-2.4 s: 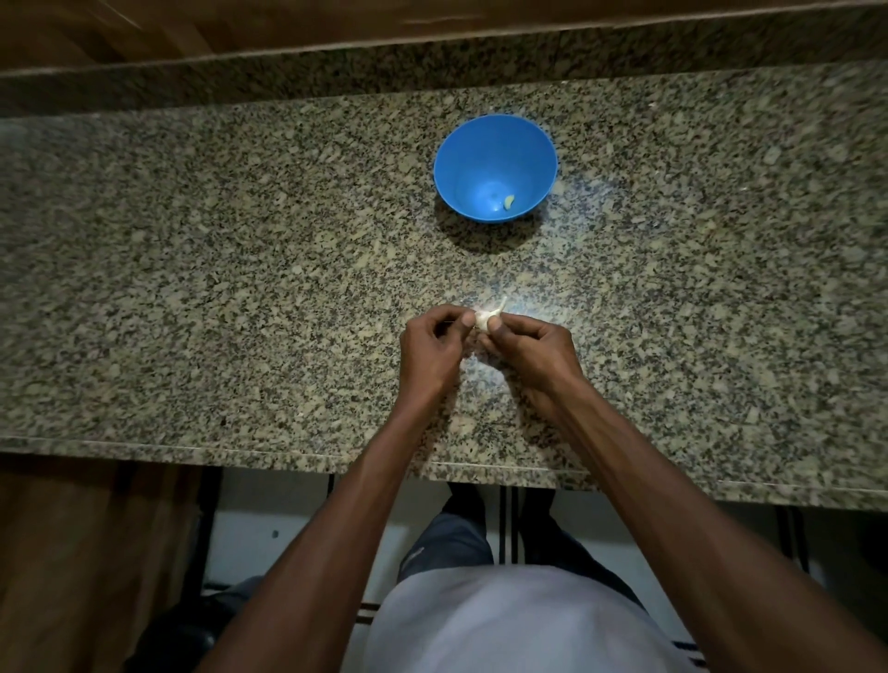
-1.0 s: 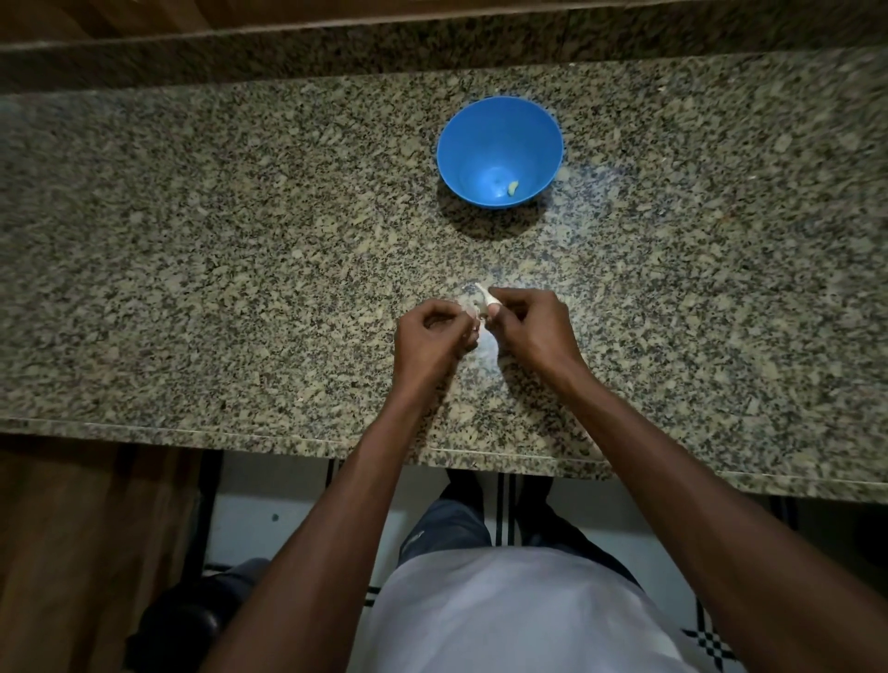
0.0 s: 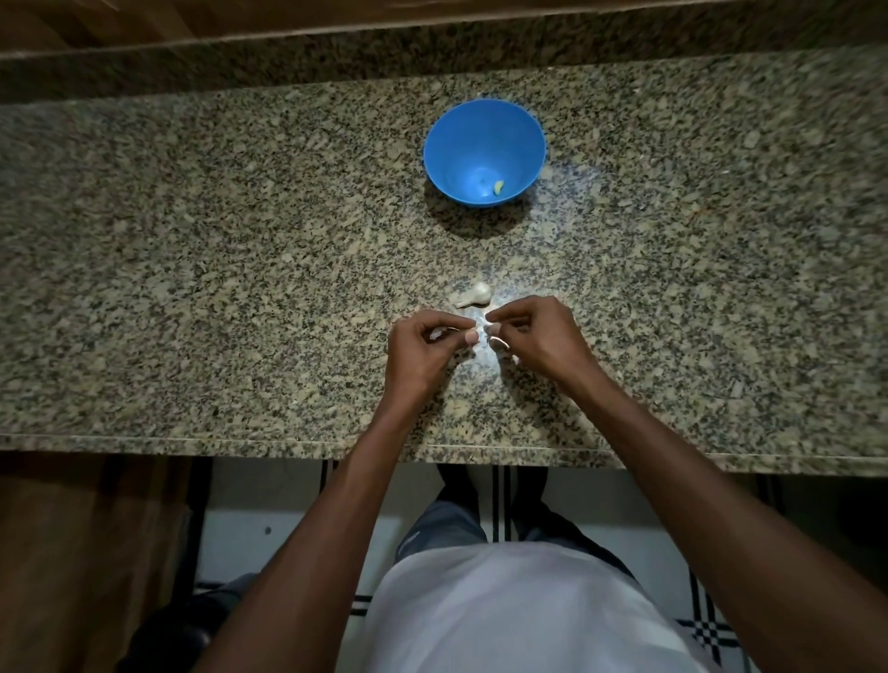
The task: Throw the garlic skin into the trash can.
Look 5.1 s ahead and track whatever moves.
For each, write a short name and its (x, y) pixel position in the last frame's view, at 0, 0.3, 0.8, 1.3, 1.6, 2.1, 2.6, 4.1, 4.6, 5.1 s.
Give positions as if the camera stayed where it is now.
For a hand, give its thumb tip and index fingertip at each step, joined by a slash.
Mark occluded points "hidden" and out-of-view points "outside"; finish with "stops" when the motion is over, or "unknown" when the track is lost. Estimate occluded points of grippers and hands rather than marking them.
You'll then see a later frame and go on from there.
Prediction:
small garlic clove: (473, 330) (483, 326) hidden hidden hidden (491, 306) (480, 313) (491, 317) (495, 322) (487, 319)
left hand: (475, 336)/(469, 326) (482, 330)/(470, 299) (470, 337)/(465, 320) (464, 336)/(459, 320) (459, 336)/(460, 318) (481, 325)/(481, 302) (481, 311)/(475, 304) (486, 310)/(485, 316) (486, 324)/(483, 311) (481, 320)/(479, 315)
right hand: (495, 323)/(492, 317) (487, 331)/(488, 329) (503, 316)/(496, 310) (508, 338)/(507, 334) (501, 340)/(504, 336) (497, 307)/(495, 303) (484, 308)/(483, 299) (492, 323)/(492, 311) (496, 328)/(496, 321) (490, 326)/(491, 320)

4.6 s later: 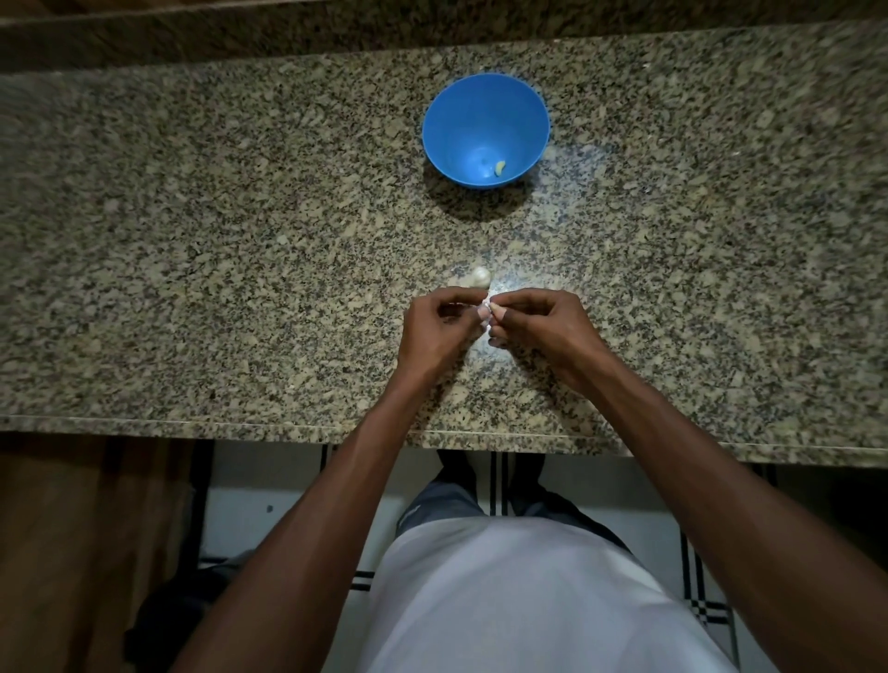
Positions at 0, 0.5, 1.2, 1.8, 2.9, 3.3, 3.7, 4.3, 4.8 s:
left hand: (484, 310)/(481, 297) (479, 306)/(477, 301) (480, 312)/(479, 310) (474, 305)/(470, 298) (485, 316)/(479, 316) (482, 312)/(479, 309) (477, 315)/(473, 315) (463, 322)/(469, 310) (485, 316)/(481, 306)

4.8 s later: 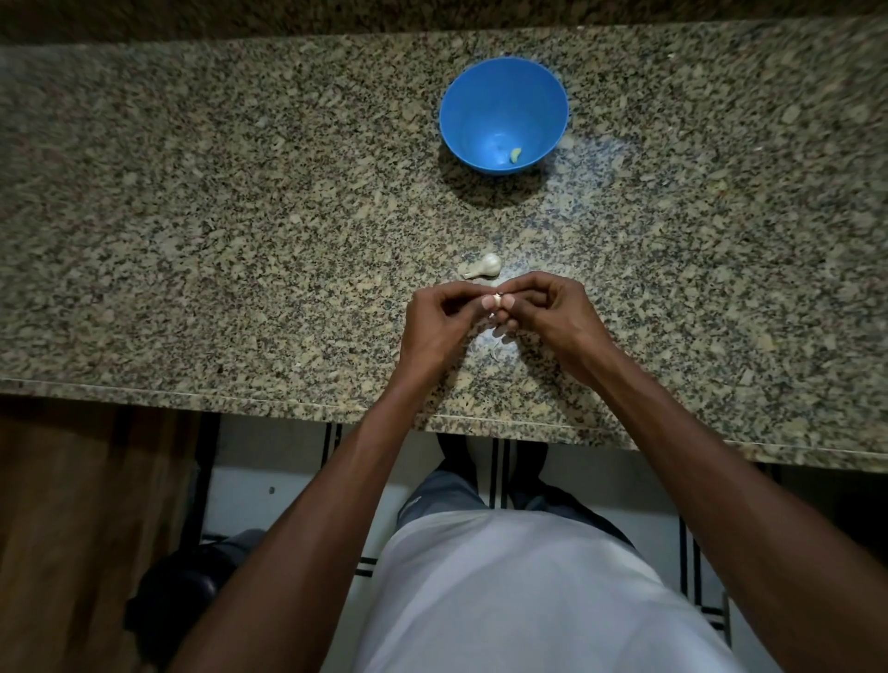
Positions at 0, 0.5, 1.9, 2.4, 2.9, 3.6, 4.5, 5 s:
left hand: (493, 301)/(490, 292) (490, 299)/(479, 295) (481, 308)/(480, 289) (491, 298)/(483, 292) (474, 316)/(483, 307) (486, 286)/(482, 289) (486, 310)/(479, 301) (494, 301)/(486, 291)

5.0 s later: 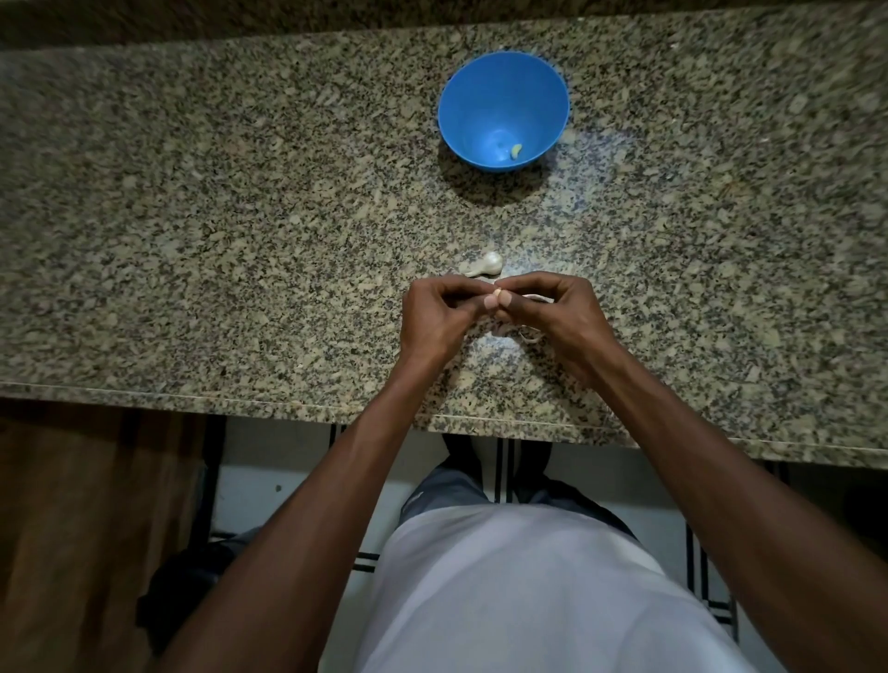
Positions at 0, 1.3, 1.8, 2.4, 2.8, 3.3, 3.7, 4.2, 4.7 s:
left hand: (495, 300)/(488, 290) (487, 289)/(476, 284) (483, 298)/(479, 296) (482, 298)/(472, 293) (475, 296)/(467, 291) (484, 294)/(474, 290) (487, 292)/(475, 288) (481, 290)/(478, 288) (489, 289)/(480, 289)
right hand: (501, 299)/(501, 289) (491, 294)/(492, 285) (493, 296)/(491, 286) (485, 297)/(484, 285) (488, 296)/(487, 285) (487, 294)/(485, 283) (491, 293)/(489, 283) stops

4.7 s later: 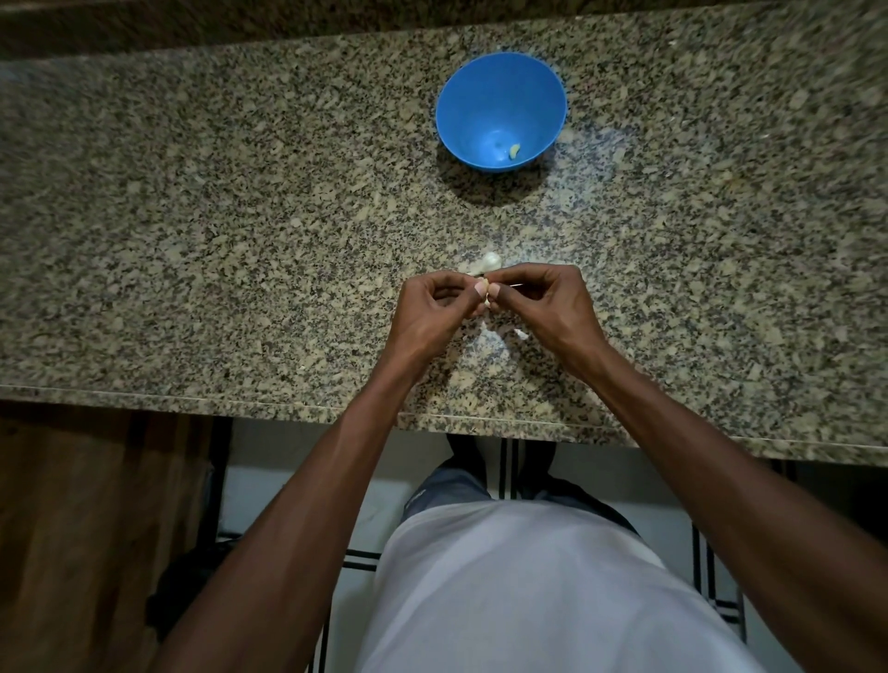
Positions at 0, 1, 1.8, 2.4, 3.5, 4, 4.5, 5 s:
small garlic clove: (486, 287) (507, 274) (493, 290) (489, 291) (491, 288) (492, 290) (503, 300) (496, 304)
left hand: (487, 290)/(479, 289) (461, 308)/(455, 301) (487, 295)/(486, 282) (483, 289)/(478, 287) (483, 283)/(482, 291) (479, 279)/(480, 286) (475, 296)/(464, 291) (492, 303)/(486, 293)
right hand: (487, 288)/(491, 279) (514, 279)/(514, 267) (502, 293)/(501, 286) (497, 293)/(498, 288) (498, 287)/(499, 280) (498, 294)/(499, 282) (513, 304)/(503, 296) (501, 311)/(501, 301)

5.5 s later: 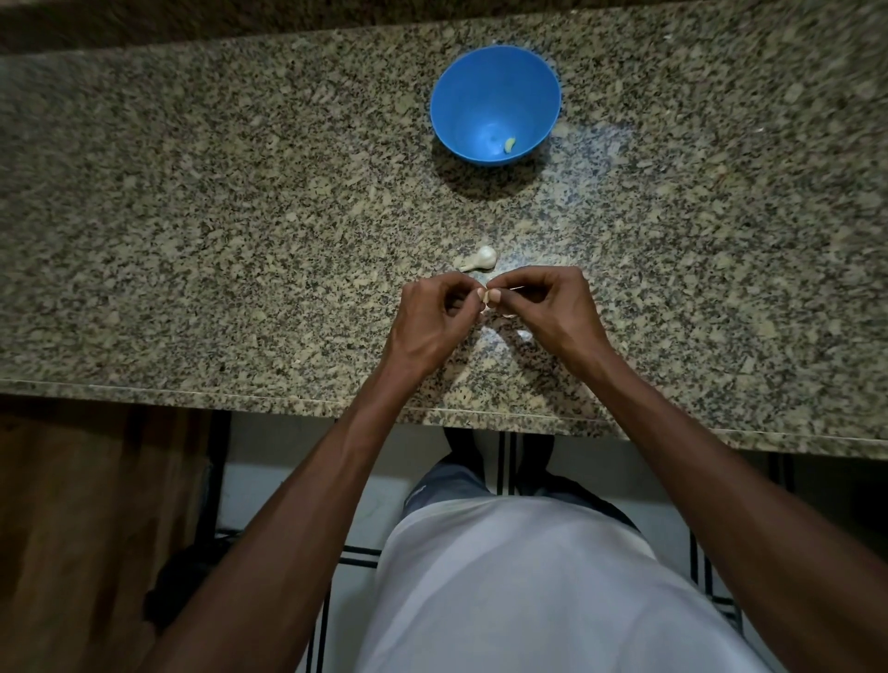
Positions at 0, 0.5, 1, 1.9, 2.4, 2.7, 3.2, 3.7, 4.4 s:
small garlic clove: (487, 296) (489, 287) (493, 291) (556, 245) (556, 245) (556, 245) (556, 245) (556, 245) hidden
papery garlic skin scraps: hidden hidden hidden (524, 314) (491, 302) (500, 320) (480, 315) (477, 316) (104, 562)
left hand: (479, 288)/(478, 287) (485, 282)/(475, 284) (466, 294)/(459, 290) (453, 315)/(464, 290) (449, 315)/(469, 297) (442, 325)/(462, 282) (475, 322)/(479, 302) (462, 311)/(469, 320) (123, 604)/(119, 596)
right hand: (492, 294)/(492, 289) (487, 288)/(488, 279) (499, 297)/(501, 285) (544, 310)/(529, 312) (490, 305)/(484, 301) (498, 341)/(500, 309) (486, 330)/(483, 319) (481, 313)/(475, 318) (121, 561)/(113, 566)

